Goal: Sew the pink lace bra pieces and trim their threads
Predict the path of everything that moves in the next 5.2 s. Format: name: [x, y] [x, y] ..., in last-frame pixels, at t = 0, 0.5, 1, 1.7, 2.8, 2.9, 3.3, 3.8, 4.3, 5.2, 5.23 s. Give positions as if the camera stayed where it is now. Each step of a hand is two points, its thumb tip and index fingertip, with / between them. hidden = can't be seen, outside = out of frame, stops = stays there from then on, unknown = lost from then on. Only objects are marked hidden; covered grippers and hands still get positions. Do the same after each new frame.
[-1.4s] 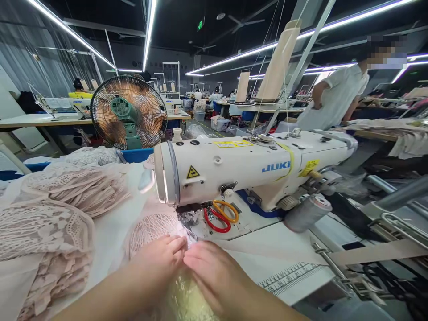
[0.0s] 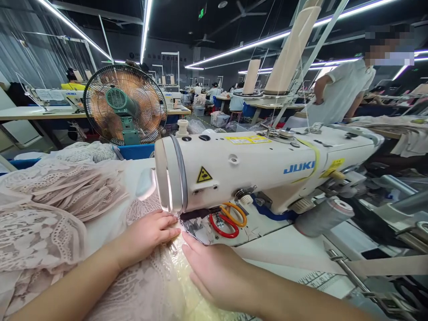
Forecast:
pink lace bra piece: [144, 260] [137, 265] [124, 270] [157, 278] [156, 276] [154, 276] [159, 280] [166, 278] [169, 279] [167, 270] [167, 271]
left hand: [172, 235]/[182, 232] [164, 230]/[170, 229] [157, 245]/[154, 253] [169, 238]/[168, 237] [164, 231]/[157, 232] [162, 226]/[154, 228] [159, 252]/[174, 241] [165, 245]/[174, 238] [168, 240]/[174, 240] [163, 228]/[170, 227] [162, 227]/[170, 226]
right hand: [192, 275]/[186, 249] [193, 278]/[184, 251] [180, 305]/[175, 258] [195, 311]/[188, 283] [196, 310]/[187, 291] [195, 309]/[184, 286] [198, 317]/[203, 313] [204, 296]/[209, 293] [203, 285]/[210, 284] [199, 272]/[204, 274] [199, 273]/[205, 274]

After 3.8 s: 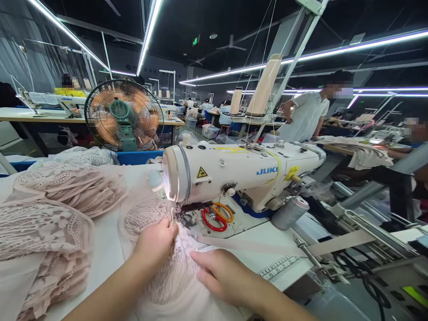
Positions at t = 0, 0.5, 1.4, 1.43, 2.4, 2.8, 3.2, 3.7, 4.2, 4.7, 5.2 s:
pink lace bra piece: [167, 266] [170, 266] [168, 259] [168, 260] [168, 247] [168, 238] [166, 235] [169, 235] [169, 240] [165, 226] [162, 215]
left hand: [165, 239]/[172, 235] [169, 235]/[173, 235] [164, 224]/[169, 224] [163, 224]/[168, 224] [165, 264]/[164, 222] [161, 244]/[161, 210] [161, 228]/[158, 216] [161, 214]/[153, 213] [192, 299]/[201, 283] [182, 277]/[191, 271] [176, 259]/[187, 254]
right hand: [200, 276]/[205, 273] [200, 267]/[205, 265] [195, 258]/[200, 259] [196, 259]/[201, 259] [197, 256]/[193, 251] [203, 259]/[186, 227] [202, 257]/[189, 238] [199, 254]/[193, 243] [231, 294]/[218, 292] [221, 275]/[212, 276] [211, 260]/[203, 258]

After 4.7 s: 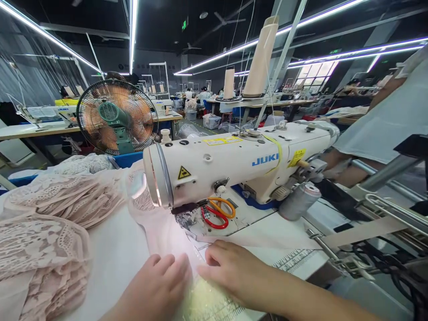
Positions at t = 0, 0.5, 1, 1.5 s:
pink lace bra piece: [160, 230] [156, 218] [152, 211] [141, 196]
left hand: [180, 283]/[190, 275] [173, 264]/[185, 258] [165, 246]/[179, 239] [160, 230]/[171, 225]
right hand: [221, 277]/[213, 279] [211, 262]/[203, 260] [207, 257]/[187, 239] [207, 268]/[185, 234]

